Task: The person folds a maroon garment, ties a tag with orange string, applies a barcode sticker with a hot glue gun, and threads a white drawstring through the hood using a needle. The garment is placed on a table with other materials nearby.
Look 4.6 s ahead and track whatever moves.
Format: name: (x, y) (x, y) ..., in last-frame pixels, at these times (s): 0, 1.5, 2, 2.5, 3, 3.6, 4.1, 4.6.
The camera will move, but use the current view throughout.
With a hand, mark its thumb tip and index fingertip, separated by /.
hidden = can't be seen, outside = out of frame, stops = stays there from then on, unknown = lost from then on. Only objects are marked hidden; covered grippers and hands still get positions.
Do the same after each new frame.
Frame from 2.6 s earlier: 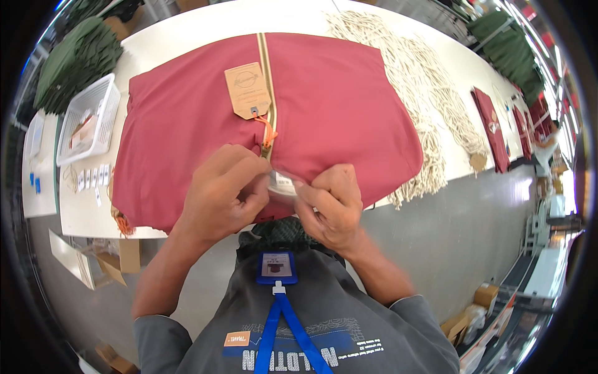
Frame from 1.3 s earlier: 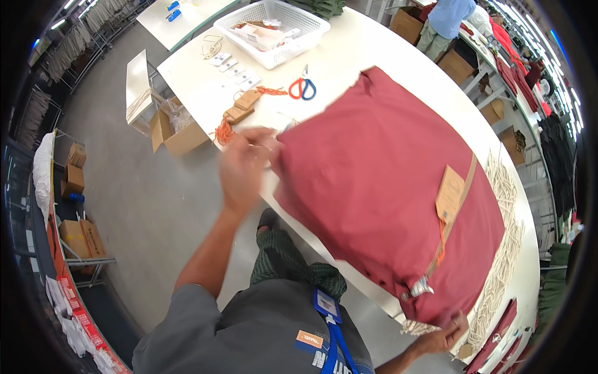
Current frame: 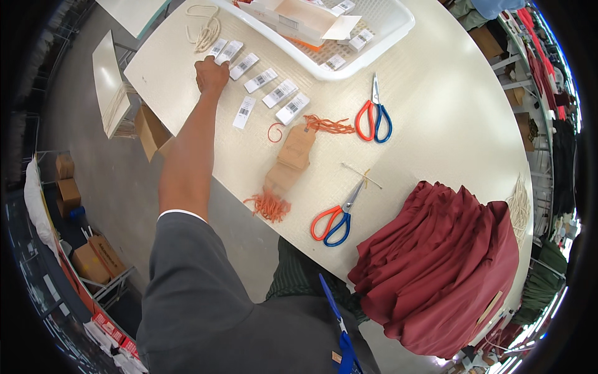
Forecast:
white barcode tag: (217, 50) (423, 372) (421, 366) (413, 370) (431, 368) (440, 364) (441, 362) hidden
grey tagging gun with yellow trigger: hidden hidden (433, 309) (439, 302) (434, 356) (432, 367) (433, 363) (429, 371)
left hand: (225, 63)/(212, 59) (413, 371)/(428, 356) (420, 366)/(422, 364) (413, 369)/(413, 369) (433, 368)/(435, 364) (438, 364)/(446, 360) (439, 362)/(445, 359) (433, 368)/(438, 367)
right hand: (369, 336)/(367, 335) outside (428, 311)/(428, 312) (434, 302)/(435, 306) (436, 359)/(438, 349) (439, 370)/(438, 355) (441, 365)/(439, 352) outside/(444, 349)

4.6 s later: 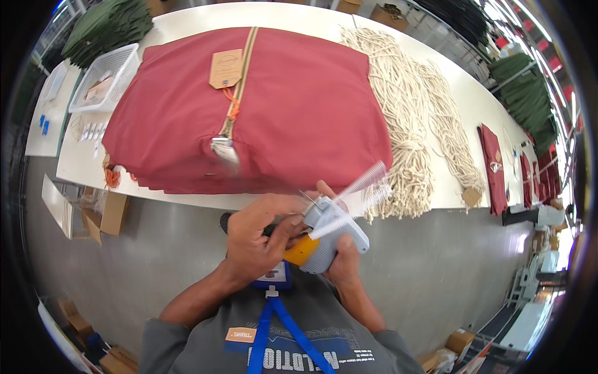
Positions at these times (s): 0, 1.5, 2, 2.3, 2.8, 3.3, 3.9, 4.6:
white barcode tag: hidden (246, 180) (245, 181) (241, 182) (239, 187) (235, 189) (263, 186) (256, 187)
grey tagging gun with yellow trigger: (324, 236) (280, 187) (279, 185) (275, 185) (275, 187) (271, 188) (299, 182) (292, 179)
left hand: (298, 217)/(302, 206) (219, 142)/(211, 155) (214, 144)/(212, 156) (215, 148)/(211, 159) (214, 169)/(208, 168) (219, 163)/(213, 167) (219, 166)/(218, 167) (221, 167)/(223, 167)
right hand: (348, 231)/(323, 185) (294, 155)/(255, 157) (291, 147)/(250, 159) (289, 143)/(245, 164) (285, 150)/(243, 160) (280, 163)/(240, 164) (314, 144)/(263, 156) (303, 134)/(253, 157)

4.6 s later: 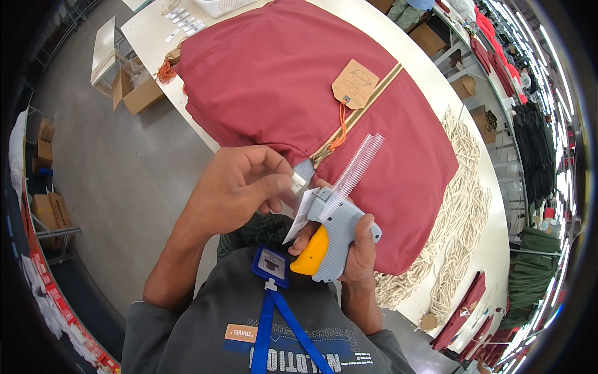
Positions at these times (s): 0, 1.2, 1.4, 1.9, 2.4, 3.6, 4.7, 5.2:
white barcode tag: (300, 216) (284, 215) (283, 214) (283, 214) (283, 210) (281, 224) (288, 198) (218, 178)
grey tagging gun with yellow trigger: (335, 236) (319, 236) (318, 235) (318, 234) (314, 231) (317, 223) (395, 318) (343, 266)
left hand: (287, 178)/(287, 177) (268, 180)/(270, 179) (269, 178)/(270, 178) (274, 181)/(271, 179) (277, 192)/(275, 190) (277, 201)/(279, 193) (254, 177)/(251, 147) (206, 144)/(215, 122)
right hand: (377, 212)/(315, 183) (363, 213)/(301, 181) (359, 210)/(300, 180) (361, 213)/(299, 179) (361, 216)/(299, 177) (361, 204)/(292, 187) (405, 323)/(396, 297) (350, 265)/(350, 264)

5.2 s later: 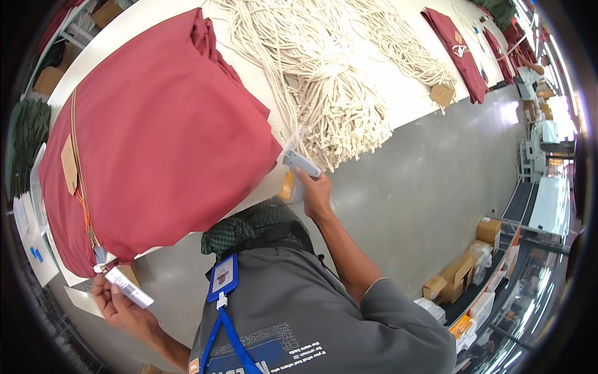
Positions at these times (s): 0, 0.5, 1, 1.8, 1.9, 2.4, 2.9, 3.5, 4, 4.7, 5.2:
maroon hooded jacket: (149, 136) (149, 136) (149, 136) (128, 160) (123, 161) (119, 153) (131, 172) (147, 157) stops
white barcode tag: (129, 288) (80, 250) (83, 236) (77, 212) stops
grey tagging gun with yellow trigger: (297, 174) (289, 178) (288, 179) hidden hidden hidden (278, 164) stops
left hand: (109, 285)/(99, 273) (76, 249)/(67, 222) (76, 225)/(72, 211) (125, 243)/(125, 248) (117, 247)/(114, 248) (68, 240)/(65, 241) (165, 333)/(153, 326) (215, 315)/(208, 308) (247, 266)/(241, 251) (302, 221)/(301, 203) (281, 239)/(276, 225)
right hand: (296, 167)/(301, 164) (291, 151)/(298, 146) (297, 162)/(306, 147) (135, 239)/(110, 226) (130, 231)/(109, 220) (94, 166)/(86, 155) (100, 156)/(96, 142) (224, 28)/(216, 36) (309, 179)/(316, 172) (326, 169)/(330, 167) (302, 170)/(299, 167)

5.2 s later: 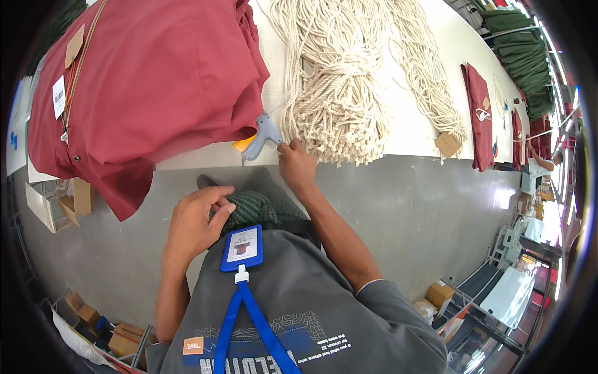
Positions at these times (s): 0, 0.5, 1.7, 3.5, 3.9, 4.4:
white drawstring: (290, 103) (310, 85) hidden (103, 67) (94, 78) (83, 81)
left hand: (229, 207)/(229, 191) (279, 187)/(284, 136) unknown
right hand: (282, 155)/(280, 151) (327, 157)/(329, 155) unknown

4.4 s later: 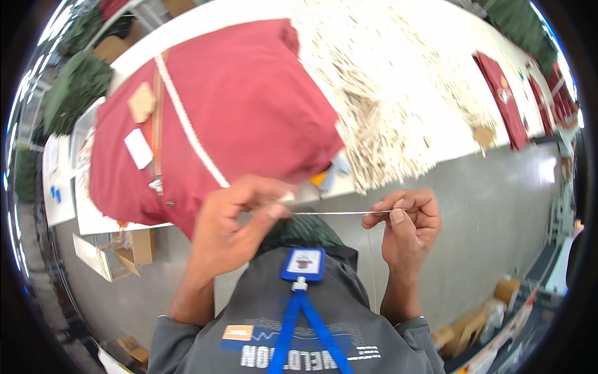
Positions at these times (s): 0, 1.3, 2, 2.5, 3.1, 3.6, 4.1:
white drawstring: (190, 131) (180, 139) (178, 137) (183, 135) (184, 137) (184, 138) (180, 132)
long metal threading needle: (348, 213) (263, 156) (264, 151) (274, 142) (273, 148) (272, 143) (262, 139)
left hand: (276, 206)/(284, 195) (231, 189)/(244, 177) (237, 186)/(244, 179) (245, 194)/(255, 180) (248, 199)/(255, 184) (250, 203)/(255, 188) (244, 195)/(245, 189)
right hand: (390, 210)/(398, 206) (258, 159)/(253, 162) (258, 155)/(255, 159) (263, 150)/(262, 154) (267, 149)/(263, 150) (269, 134)/(265, 139) (250, 144)/(252, 142)

